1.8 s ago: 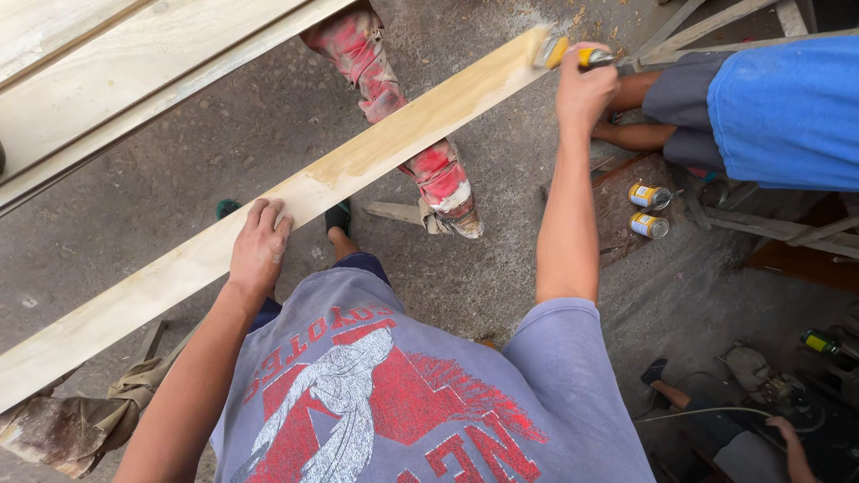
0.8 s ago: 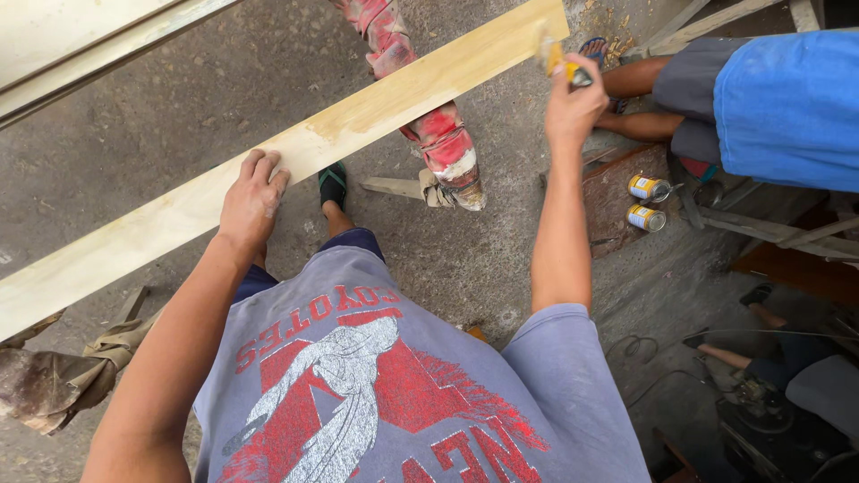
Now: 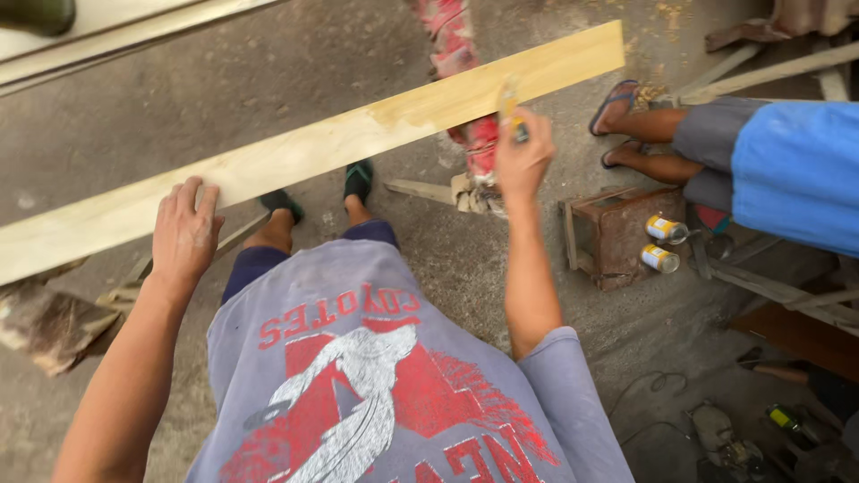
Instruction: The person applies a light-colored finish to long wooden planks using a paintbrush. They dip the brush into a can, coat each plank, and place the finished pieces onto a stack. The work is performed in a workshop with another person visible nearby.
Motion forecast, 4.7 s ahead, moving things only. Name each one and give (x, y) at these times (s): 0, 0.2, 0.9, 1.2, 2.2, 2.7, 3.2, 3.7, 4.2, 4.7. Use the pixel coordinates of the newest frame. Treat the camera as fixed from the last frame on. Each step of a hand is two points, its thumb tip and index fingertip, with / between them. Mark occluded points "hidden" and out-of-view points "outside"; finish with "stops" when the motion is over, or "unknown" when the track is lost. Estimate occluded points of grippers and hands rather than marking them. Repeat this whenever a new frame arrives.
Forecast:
yellow-handled paintbrush: (513, 118) (329, 172) (241, 177) (383, 116) (406, 149) (433, 143) (358, 165) (297, 150) (350, 102) (206, 121)
long pale wooden plank: (215, 184) (204, 189) (235, 189) (230, 191) (206, 184) (205, 176) (209, 180) (208, 191) (221, 185) (222, 187)
left hand: (217, 221)/(213, 183) (195, 227)/(191, 191) (173, 231)/(157, 202) (171, 225)/(159, 199) (186, 225)/(178, 201) (179, 220)/(173, 196) (180, 220)/(174, 195) (175, 223)/(165, 199) (164, 216)/(154, 190) (160, 225)/(127, 179)
right hand: (510, 120)/(517, 112) (327, 192)/(330, 180) (263, 183)/(265, 171) (372, 114)/(386, 107) (385, 156)/(392, 151) (452, 132)/(458, 127) (367, 172)/(373, 163) (312, 172)/(313, 163) (352, 108)/(361, 98) (198, 113)/(221, 119)

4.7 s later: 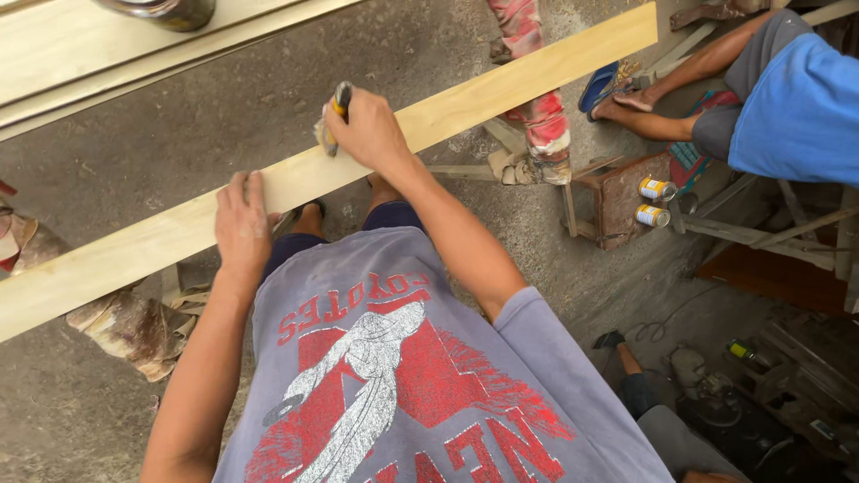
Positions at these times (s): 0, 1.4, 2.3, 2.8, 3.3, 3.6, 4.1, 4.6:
yellow-handled paintbrush: (336, 115) (640, 64) (488, 113) outside outside outside outside outside
long pale wooden plank: (255, 197) (166, 220) (177, 248) stops
left hand: (276, 220)/(256, 175) (253, 211)/(228, 173) (167, 241)/(144, 230) outside outside outside outside outside
right hand: (333, 108)/(346, 113) (631, 66)/(635, 61) (495, 112)/(498, 102) outside outside outside outside outside

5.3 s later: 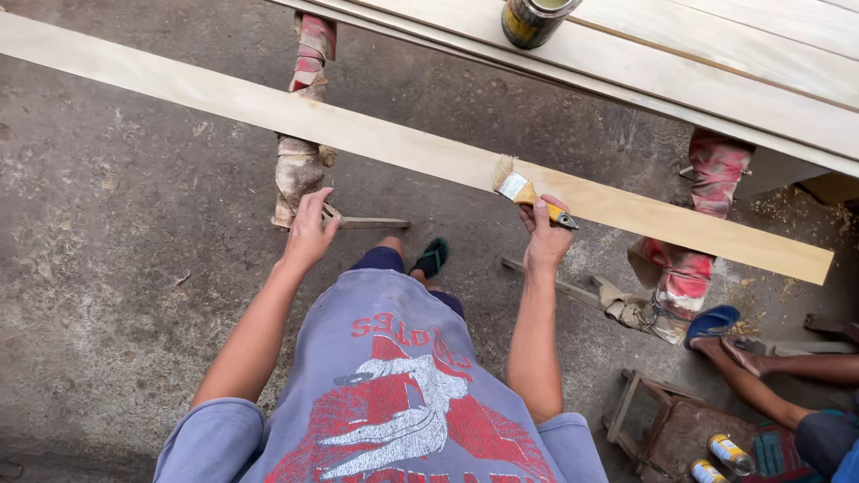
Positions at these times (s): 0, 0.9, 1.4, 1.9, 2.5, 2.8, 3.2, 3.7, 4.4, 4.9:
yellow-handled paintbrush: (529, 196) (415, 177) (485, 187) (511, 181) (560, 209) (427, 186) (367, 170) (362, 163) (326, 136) (360, 144)
long pale wooden plank: (383, 142) (350, 153) (353, 155) (356, 151) (352, 153) (344, 149) (354, 149) (356, 148) (362, 155) (362, 147)
left hand: (335, 219)/(327, 189) (189, 136)/(198, 133) (180, 150)/(183, 155) (287, 165)/(282, 140) (280, 165)/(284, 147) (281, 160)/(281, 139) (273, 149)/(260, 152) (251, 144)/(249, 131) (254, 141)/(251, 132) (254, 136)/(253, 129)
right hand: (541, 202)/(544, 196) (414, 178)/(422, 175) (483, 183)/(488, 184) (518, 181)/(525, 182) (555, 206)/(558, 207) (444, 190)/(451, 187) (359, 174)/(367, 171) (369, 168)/(378, 166) (328, 140)/(338, 135) (358, 154)/(365, 147)

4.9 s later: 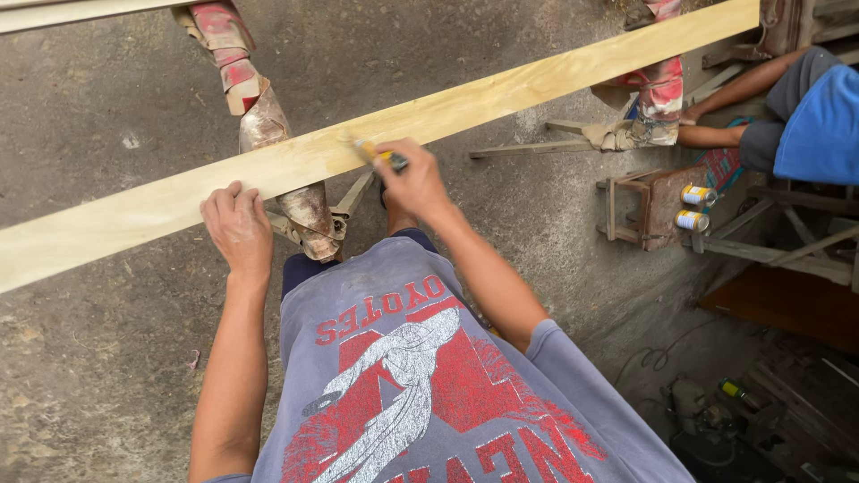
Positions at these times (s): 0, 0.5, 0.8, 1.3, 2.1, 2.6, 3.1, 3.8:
yellow-handled paintbrush: (374, 154) (480, 107) (498, 128) (444, 144) (634, 56) outside outside outside
long pale wooden plank: (342, 148) (334, 153) (331, 143) (325, 144) (331, 195) stops
left hand: (257, 201)/(253, 195) (257, 199)/(255, 197) (259, 197)/(256, 194) (260, 193)/(258, 189) (467, 68)/(464, 64) (421, 36)/outside (402, 18)/outside (416, 23)/outside
right hand: (379, 166)/(380, 154) (484, 106)/(489, 99) (518, 124)/(523, 117) (444, 152)/(447, 140) (635, 62)/(638, 58) outside outside outside

